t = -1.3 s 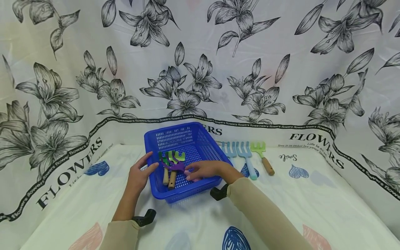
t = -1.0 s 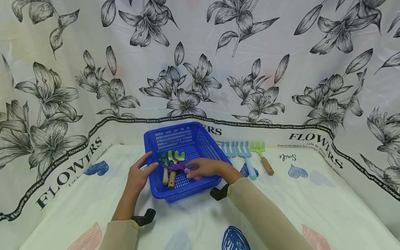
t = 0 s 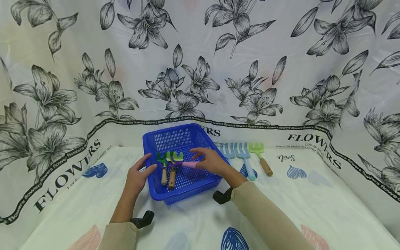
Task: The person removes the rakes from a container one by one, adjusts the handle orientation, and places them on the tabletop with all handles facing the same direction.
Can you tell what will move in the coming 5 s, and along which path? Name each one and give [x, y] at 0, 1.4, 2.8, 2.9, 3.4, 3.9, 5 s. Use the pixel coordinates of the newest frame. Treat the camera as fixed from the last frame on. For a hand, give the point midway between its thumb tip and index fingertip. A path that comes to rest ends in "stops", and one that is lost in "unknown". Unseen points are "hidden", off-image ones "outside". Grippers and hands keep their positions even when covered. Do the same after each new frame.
purple rake with pink handle: [182, 164] [189, 147] [229, 140] [231, 141] [249, 143] [266, 150] [284, 157]
right hand: [187, 158] [201, 144] [244, 140] [247, 140] [262, 144] [276, 151] [295, 162]

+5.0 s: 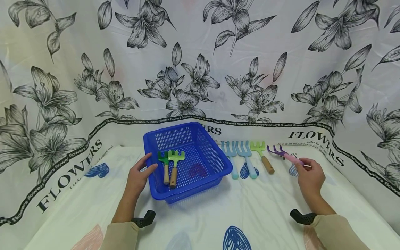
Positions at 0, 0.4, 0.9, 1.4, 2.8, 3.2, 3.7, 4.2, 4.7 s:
right hand: [297, 160] [295, 167] [293, 172] [293, 173] [270, 156] [259, 151] [241, 149] [225, 147] [206, 150]

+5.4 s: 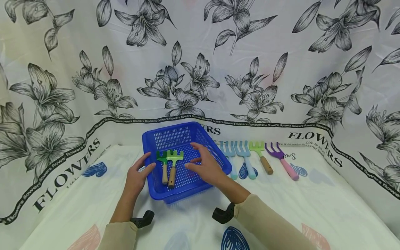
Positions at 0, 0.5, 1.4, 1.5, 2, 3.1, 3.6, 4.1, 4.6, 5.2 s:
light green rake with wooden handle: [173, 169] [173, 169] [173, 169] [173, 169] [173, 169] [178, 164] [186, 158] [183, 156] [183, 156] [195, 148]
right hand: [183, 154] [169, 159] [163, 171] [163, 174] [163, 181] [167, 172] [175, 159] [176, 156] [184, 152] [203, 146]

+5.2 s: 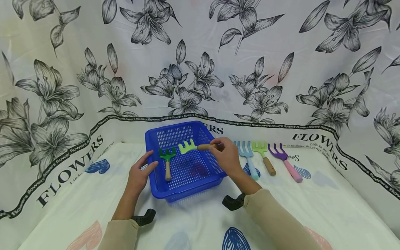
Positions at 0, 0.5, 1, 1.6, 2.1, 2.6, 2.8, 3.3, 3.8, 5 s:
light green rake with wooden handle: [198, 147] [213, 147] [232, 145] [254, 149] [270, 151] [280, 154] [282, 153] [291, 157] [298, 160] [304, 162]
right hand: [206, 146] [224, 149] [245, 150] [268, 154] [283, 155] [291, 158] [294, 159] [301, 162] [310, 166] [314, 172]

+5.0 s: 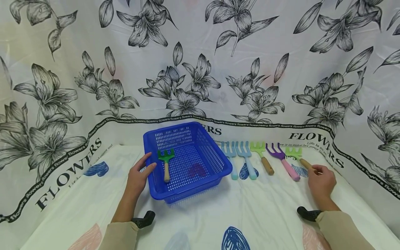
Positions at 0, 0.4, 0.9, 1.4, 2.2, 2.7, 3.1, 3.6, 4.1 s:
right hand: [311, 170] [309, 171] [309, 173] [308, 167] [284, 151] [261, 144] [246, 143] [232, 143] [216, 145]

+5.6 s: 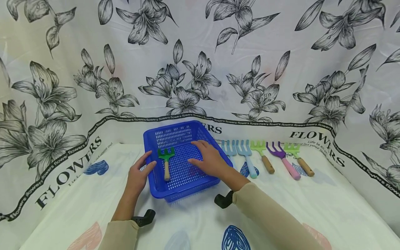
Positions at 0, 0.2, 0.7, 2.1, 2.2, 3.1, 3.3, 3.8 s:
right hand: [185, 151] [178, 152] [165, 151] [159, 180] [159, 179] [162, 179] [163, 181] [166, 175]

